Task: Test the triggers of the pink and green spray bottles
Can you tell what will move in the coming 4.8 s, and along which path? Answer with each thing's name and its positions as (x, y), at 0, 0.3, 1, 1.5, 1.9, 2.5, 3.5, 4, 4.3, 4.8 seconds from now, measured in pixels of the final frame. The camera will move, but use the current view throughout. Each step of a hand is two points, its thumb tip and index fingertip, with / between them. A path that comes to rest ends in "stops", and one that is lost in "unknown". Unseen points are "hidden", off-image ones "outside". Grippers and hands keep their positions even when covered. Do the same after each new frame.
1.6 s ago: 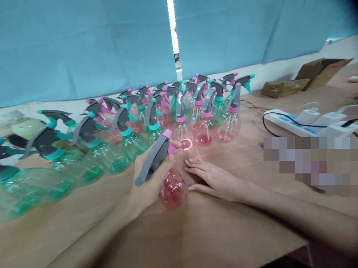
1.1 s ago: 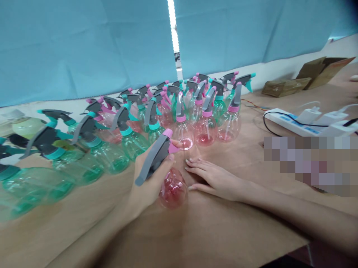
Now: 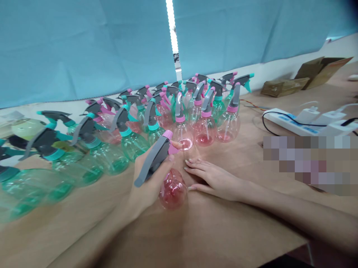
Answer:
pink spray bottle: (170, 179) (170, 179) (170, 179) (170, 179) (170, 179) (170, 179) (170, 180) (181, 182) (219, 179) (266, 142)
right hand: (190, 190)/(183, 169) (190, 190)/(183, 167) (190, 191)/(183, 169) (189, 191)/(184, 169) (190, 190)/(183, 166) (190, 191)/(185, 169) (189, 198)/(185, 166) (185, 221)/(175, 172) unknown

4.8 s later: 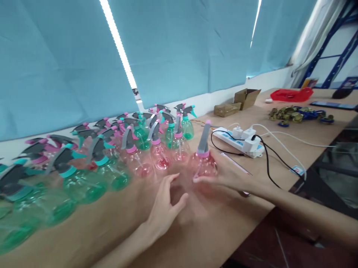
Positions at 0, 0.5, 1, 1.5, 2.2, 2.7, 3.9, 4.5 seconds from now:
pink spray bottle: (204, 165) (200, 136) (199, 142) stops
green spray bottle: outside outside outside outside outside outside hidden (104, 234)
left hand: (183, 192)/(179, 176) (177, 194)/(180, 184) (175, 202)/(180, 189) outside outside outside unknown
right hand: (196, 178)/(198, 157) (195, 144)/(194, 130) (197, 148)/(203, 127) (75, 264)/(70, 253) outside outside (148, 221)/(143, 199) (149, 218)/(146, 197)

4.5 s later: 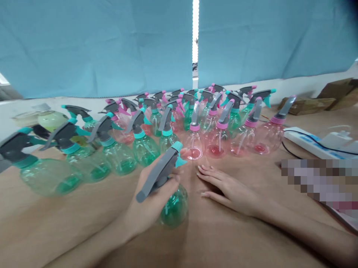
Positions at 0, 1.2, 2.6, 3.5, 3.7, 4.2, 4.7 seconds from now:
green spray bottle: (171, 195) (167, 200) (169, 204) (173, 202) (172, 203) (172, 202) (172, 206)
left hand: (180, 175)/(183, 164) (180, 176)/(175, 175) (179, 176)/(181, 170) (180, 174)/(181, 169) (183, 173)/(181, 166) (182, 174)/(180, 168) (180, 175)/(184, 171)

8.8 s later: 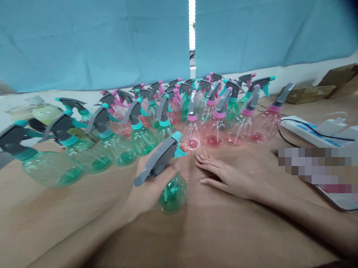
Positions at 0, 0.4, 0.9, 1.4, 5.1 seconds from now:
left hand: (178, 163)/(171, 168) (179, 162)/(170, 168) (177, 162)/(174, 168) (176, 163)/(181, 158) unknown
right hand: (202, 184)/(195, 164) (202, 183)/(195, 164) (203, 184)/(194, 164) (203, 184)/(195, 164) (42, 201)/(52, 176)

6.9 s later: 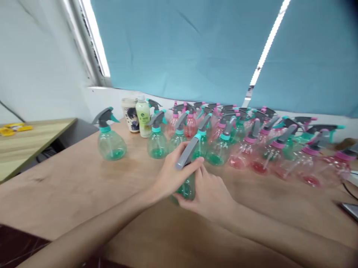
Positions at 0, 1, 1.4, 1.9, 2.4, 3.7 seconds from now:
green spray bottle: (187, 177) (246, 171) (247, 172) stops
left hand: (202, 159)/(199, 149) (250, 160)/(255, 154) (250, 161)/(251, 158) (245, 161)/(255, 153) (247, 161)/(256, 152) (248, 160)/(254, 148)
right hand: (178, 192)/(187, 165) (239, 196)/(232, 180) stops

